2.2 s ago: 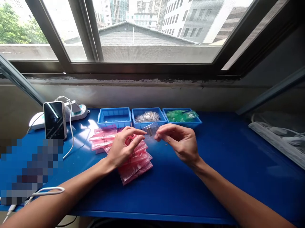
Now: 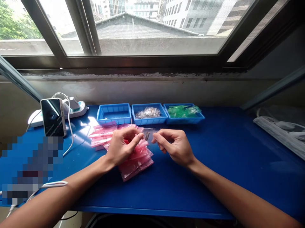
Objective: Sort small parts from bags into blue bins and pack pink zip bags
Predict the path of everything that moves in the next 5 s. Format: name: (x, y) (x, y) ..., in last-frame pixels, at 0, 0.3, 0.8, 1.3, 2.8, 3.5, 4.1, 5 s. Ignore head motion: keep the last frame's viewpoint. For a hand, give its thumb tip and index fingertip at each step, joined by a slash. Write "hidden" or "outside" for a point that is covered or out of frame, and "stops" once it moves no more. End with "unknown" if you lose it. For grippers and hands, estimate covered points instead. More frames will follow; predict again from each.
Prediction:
left hand: (146, 134)/(143, 141) (145, 134)/(144, 140) (139, 133)/(145, 128) (140, 132)/(141, 136) (135, 126)/(138, 132) (138, 129)/(142, 133) (145, 133)/(142, 140) (145, 135)/(145, 139)
right hand: (153, 134)/(153, 145) (151, 134)/(152, 144) (154, 135)/(147, 127) (151, 135)/(146, 135) (150, 133)/(155, 136) (157, 129)/(157, 133) (152, 134)/(151, 138) (150, 136)/(148, 140)

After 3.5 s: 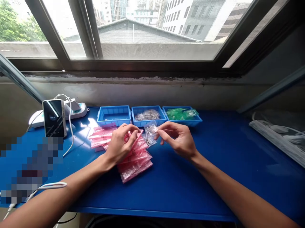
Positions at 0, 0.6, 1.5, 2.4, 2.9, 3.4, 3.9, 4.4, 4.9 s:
small clear bag of metal parts: (151, 134) (148, 135) (148, 137) (148, 134) (147, 138) (148, 137) (147, 132) (145, 140) hidden
left hand: (138, 131)/(141, 134) (145, 135)/(142, 141) (144, 136)/(144, 140) (141, 137)/(145, 131) (143, 137)/(143, 137) (146, 136)/(144, 137) (140, 134)/(145, 129) (143, 134)/(141, 143) (137, 128)/(141, 132)
right hand: (156, 131)/(156, 135) (151, 136)/(150, 139) (149, 137)/(147, 141) (153, 137)/(147, 128) (153, 137)/(148, 136) (152, 137)/(151, 147) (153, 136)/(147, 127) (147, 141)/(145, 148) (152, 123)/(148, 122)

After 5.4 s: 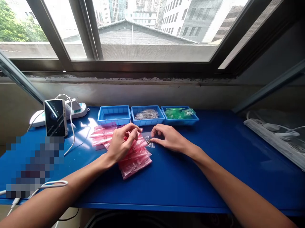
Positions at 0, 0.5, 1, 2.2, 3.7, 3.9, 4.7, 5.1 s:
small clear bag of metal parts: (150, 141) (150, 133) (149, 137) (147, 134) (147, 131) (147, 132) (152, 111) hidden
left hand: (140, 129)/(143, 133) (144, 134)/(146, 132) (148, 137)/(146, 141) (141, 135)/(144, 132) (141, 132)/(144, 127) (140, 132)/(144, 126) (132, 122)/(134, 134) (130, 122)/(132, 133)
right hand: (150, 139)/(152, 138) (152, 133)/(158, 131) (151, 136)/(154, 134) (152, 136)/(146, 129) (152, 134)/(146, 127) (152, 134)/(146, 127) (155, 109)/(151, 116) (148, 134)/(145, 134)

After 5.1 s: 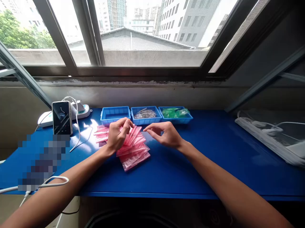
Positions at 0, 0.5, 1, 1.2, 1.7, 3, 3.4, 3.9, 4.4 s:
pink zip bag with parts: (135, 135) (134, 135) (143, 125) (143, 123) (143, 123) (144, 121) (143, 125) (144, 123) (144, 122)
left hand: (131, 120)/(133, 130) (132, 121)/(134, 132) (138, 125)/(138, 131) (137, 123)/(137, 129) (137, 122)/(137, 128) (133, 125)/(137, 122) (136, 122)/(132, 133) (133, 123)/(136, 124) (132, 123)/(135, 124)
right hand: (147, 131)/(144, 132) (141, 131)/(138, 133) (151, 121)/(153, 124) (151, 121)/(149, 123) (148, 125)/(149, 127) (155, 125)/(150, 120) (151, 122)/(156, 132) (152, 123)/(149, 121) (153, 122)/(151, 122)

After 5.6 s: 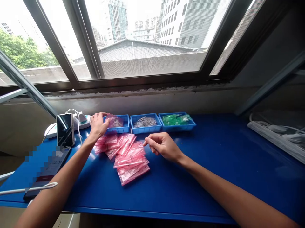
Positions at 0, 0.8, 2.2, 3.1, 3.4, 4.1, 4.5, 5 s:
pink zip bag with parts: (133, 152) (133, 152) (139, 135) (140, 132) (139, 136) (139, 133) (139, 132) (113, 118)
right hand: (142, 140)/(145, 148) (144, 150)/(139, 150) (148, 133)/(155, 143) (150, 133)/(150, 139) (149, 130)/(158, 144) (151, 134)/(148, 129) (150, 132)/(150, 139) (147, 137)/(149, 150)

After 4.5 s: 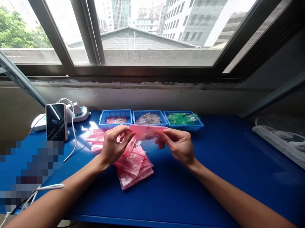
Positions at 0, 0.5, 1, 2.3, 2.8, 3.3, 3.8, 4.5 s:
pink zip bag with parts: (147, 132) (116, 112) (115, 120) stops
pink zip bag with parts: (131, 162) (131, 162) (131, 162) (148, 138) (145, 134) (145, 134) (148, 132) (146, 136)
left hand: (134, 132)/(134, 137) (109, 110)/(108, 119) (116, 118)/(115, 118) (141, 136)/(138, 138) (139, 130)/(134, 137) (139, 131)/(134, 137) (133, 135)/(139, 135) (138, 129)/(132, 141)
right hand: (157, 132)/(156, 139) (153, 137)/(154, 151) (149, 153)/(142, 151) (158, 128)/(158, 133) (154, 131)/(155, 138) (154, 131)/(156, 139) (158, 132)/(155, 128) (155, 130)/(160, 142)

